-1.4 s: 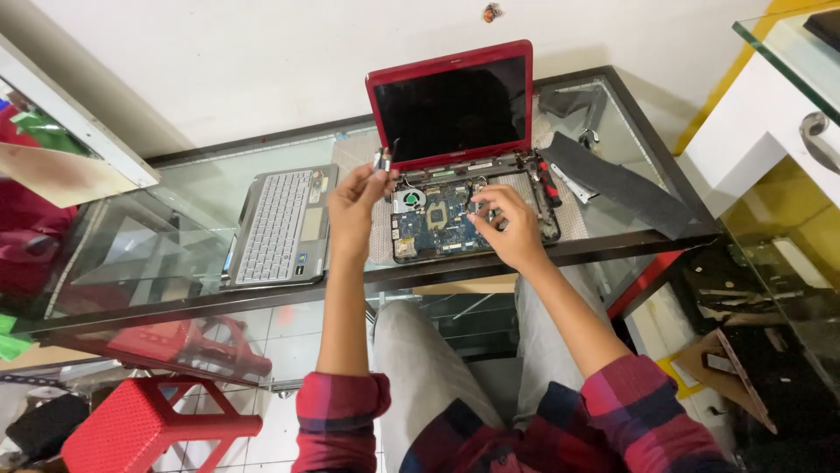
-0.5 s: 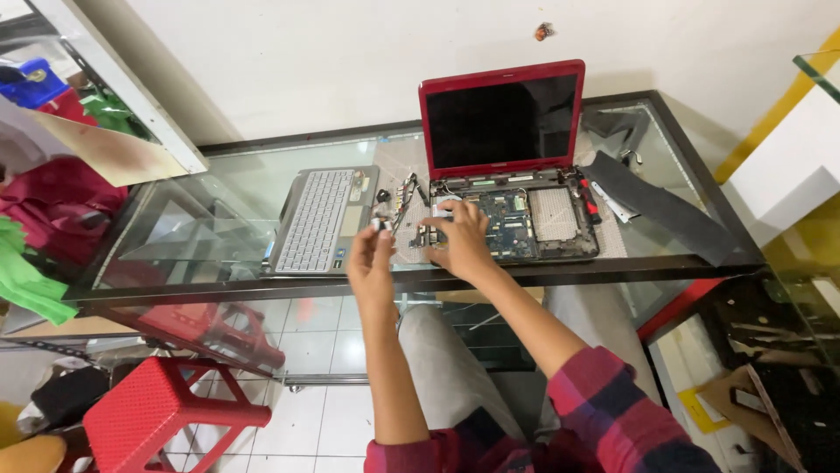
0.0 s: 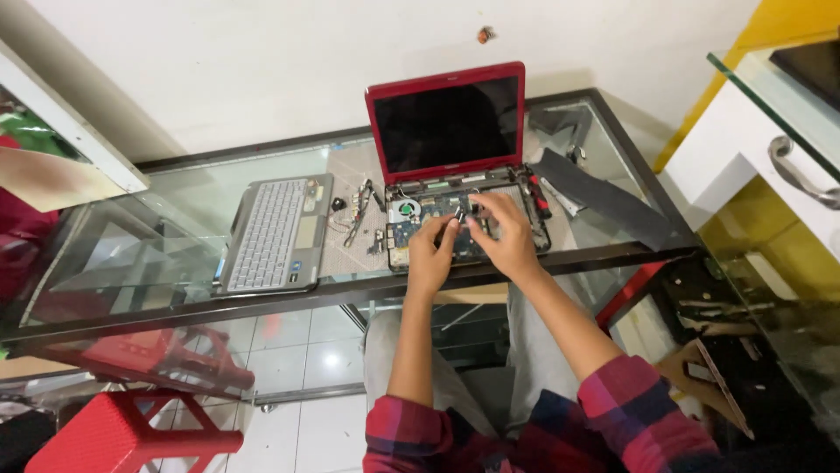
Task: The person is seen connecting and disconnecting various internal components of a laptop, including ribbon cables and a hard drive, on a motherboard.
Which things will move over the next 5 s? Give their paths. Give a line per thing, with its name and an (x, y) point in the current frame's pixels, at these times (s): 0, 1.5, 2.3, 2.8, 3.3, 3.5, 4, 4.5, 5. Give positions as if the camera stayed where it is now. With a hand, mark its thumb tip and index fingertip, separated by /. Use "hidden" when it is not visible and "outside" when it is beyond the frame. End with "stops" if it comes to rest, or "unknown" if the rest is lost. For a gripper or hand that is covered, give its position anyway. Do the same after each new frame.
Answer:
short cable with white connectors: (462, 217) (463, 232) (463, 233) (465, 227) (464, 232) (462, 232) (465, 231) (464, 231) (479, 220)
left hand: (453, 219)/(459, 216) (463, 237)/(461, 234) (461, 235)/(459, 232) (459, 236)/(459, 229) (459, 237)/(459, 229) (457, 236)/(457, 230) (461, 238)/(458, 231) (463, 238)/(466, 233) (435, 233)/(430, 213)
right hand: (469, 218)/(467, 195) (469, 228)/(471, 226) (464, 229)/(467, 224) (462, 234)/(467, 228) (464, 234)/(466, 228) (463, 235)/(464, 228) (466, 231)/(470, 225) (464, 229)/(462, 218) (473, 222)/(475, 218)

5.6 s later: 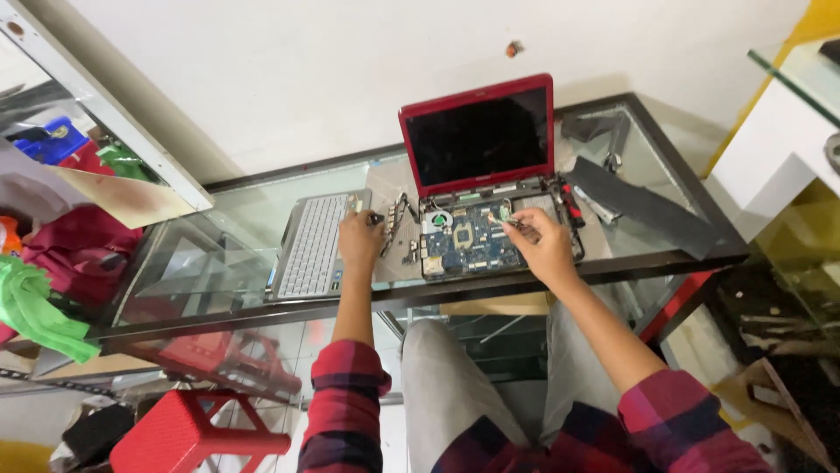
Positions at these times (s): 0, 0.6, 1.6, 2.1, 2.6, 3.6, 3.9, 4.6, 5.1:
short cable with white connectors: (501, 222) (413, 247) (399, 261) stops
small round black component with wires: (375, 218) (348, 217) (498, 217) (495, 223) (500, 223) (508, 218) (507, 217) (514, 212) (507, 217)
left hand: (381, 226)/(372, 215) (362, 217)/(353, 209) (502, 224)/(498, 221) (500, 232)/(496, 227) (501, 231)/(496, 227) (385, 232)/(383, 223) (381, 220)/(380, 217) (355, 230)/(362, 217) (500, 227)/(492, 208)
right hand: (507, 227)/(515, 219) (417, 241)/(412, 236) (507, 223)/(500, 208) (499, 223)/(496, 216) (507, 220)/(503, 216) (515, 218)/(513, 216) (516, 221)/(513, 217) (522, 220)/(518, 214) (513, 224)/(513, 215)

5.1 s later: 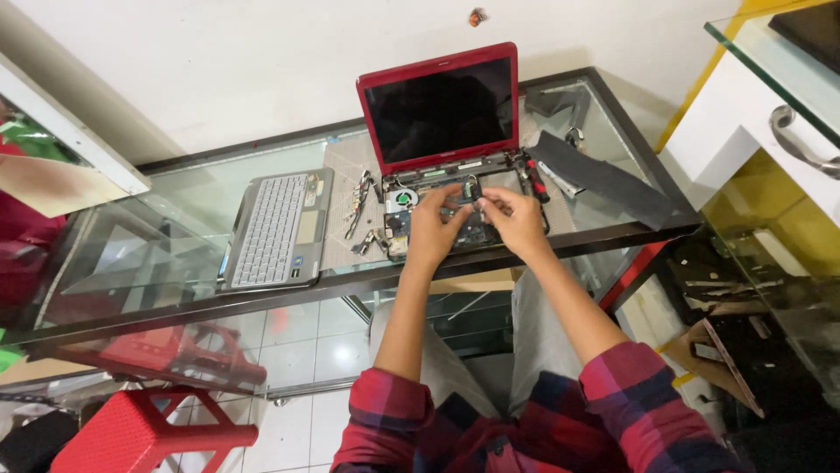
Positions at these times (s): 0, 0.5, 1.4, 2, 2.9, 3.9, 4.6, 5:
small round black component with wires: (476, 196) (466, 205) (473, 198) (520, 172) (536, 174) (478, 200) (470, 207) (464, 211)
left hand: (469, 206)/(460, 186) (460, 207)/(461, 204) (469, 217)/(461, 195) (462, 214)/(462, 208) (439, 211)/(447, 192) (473, 227)/(467, 214) (457, 217)/(451, 203) (457, 214)/(451, 197)
right hand: (482, 202)/(481, 193) (472, 211)/(469, 204) (479, 204)/(477, 197) (519, 183)/(520, 179) (538, 181)/(540, 174) (483, 205)/(484, 196) (481, 207)/(478, 201) (468, 217)/(470, 207)

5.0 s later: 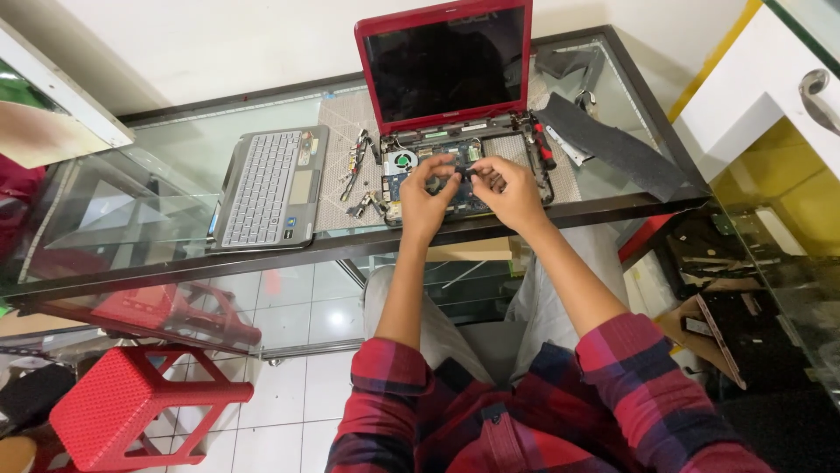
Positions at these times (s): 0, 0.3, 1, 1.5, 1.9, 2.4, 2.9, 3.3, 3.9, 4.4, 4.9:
small round black component with wires: (466, 172) (463, 174) (462, 169) (463, 173) (463, 171) (468, 166) (471, 166) (486, 158) (479, 161) (480, 161) (492, 156)
left hand: (458, 175)/(453, 157) (454, 179)/(446, 156) (458, 177)/(457, 163) (456, 177)/(459, 166) (457, 177)/(456, 167) (469, 177)/(465, 161) (463, 172)/(471, 161) (396, 169)/(403, 156) (366, 183)/(363, 181) (333, 155)/(331, 159) (391, 177)/(396, 170)
right hand: (469, 179)/(473, 169) (468, 181)/(471, 172) (469, 177)/(471, 169) (469, 180)/(472, 170) (470, 177)/(467, 163) (471, 171)/(469, 157) (472, 169)/(470, 153) (486, 164)/(488, 156) (478, 169)/(483, 160) (477, 168)/(483, 160) (493, 160)/(493, 155)

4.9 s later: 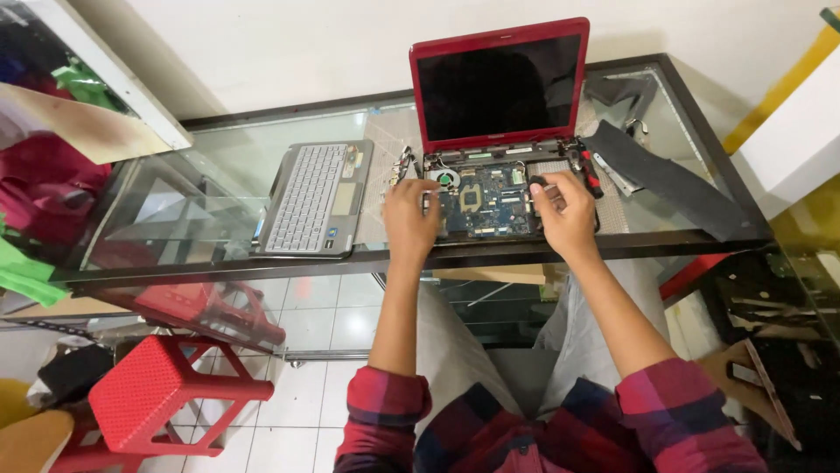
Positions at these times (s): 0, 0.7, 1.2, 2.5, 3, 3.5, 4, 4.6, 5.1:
long silver and black ribbon cable: (396, 172) (397, 175) (396, 169) (517, 171) (519, 165) (506, 196) stops
left hand: (433, 196)/(439, 189) (401, 195)/(388, 186) (389, 185)/(385, 188) (484, 199)/(490, 203) (501, 221)/(490, 196) (481, 207)/(484, 200) (487, 211)/(487, 199) (484, 209)/(484, 195) (479, 210)/(483, 198)
right hand: (537, 186)/(538, 180) (538, 186)/(541, 185) (537, 187)/(540, 186) (536, 190)/(537, 172) (538, 190)/(541, 170) (522, 195)/(524, 179) stops

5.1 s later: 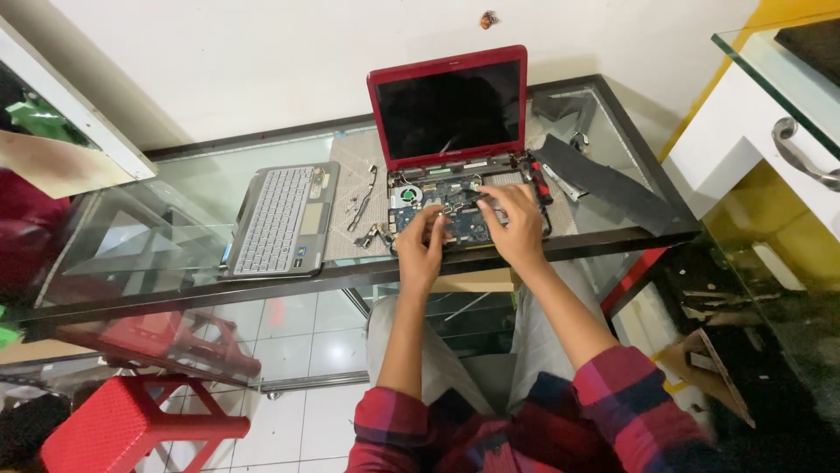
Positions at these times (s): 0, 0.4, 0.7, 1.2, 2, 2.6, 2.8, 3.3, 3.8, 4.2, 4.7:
right hand: (479, 200)/(478, 191) (475, 205)/(487, 169) (485, 200)/(479, 191) (476, 209)/(472, 200) (479, 201)/(488, 198) (472, 194)/(477, 190) (469, 199)/(472, 192) (473, 203)/(477, 193) (475, 199)/(472, 191) (470, 208)/(474, 191) (472, 205)/(474, 200)

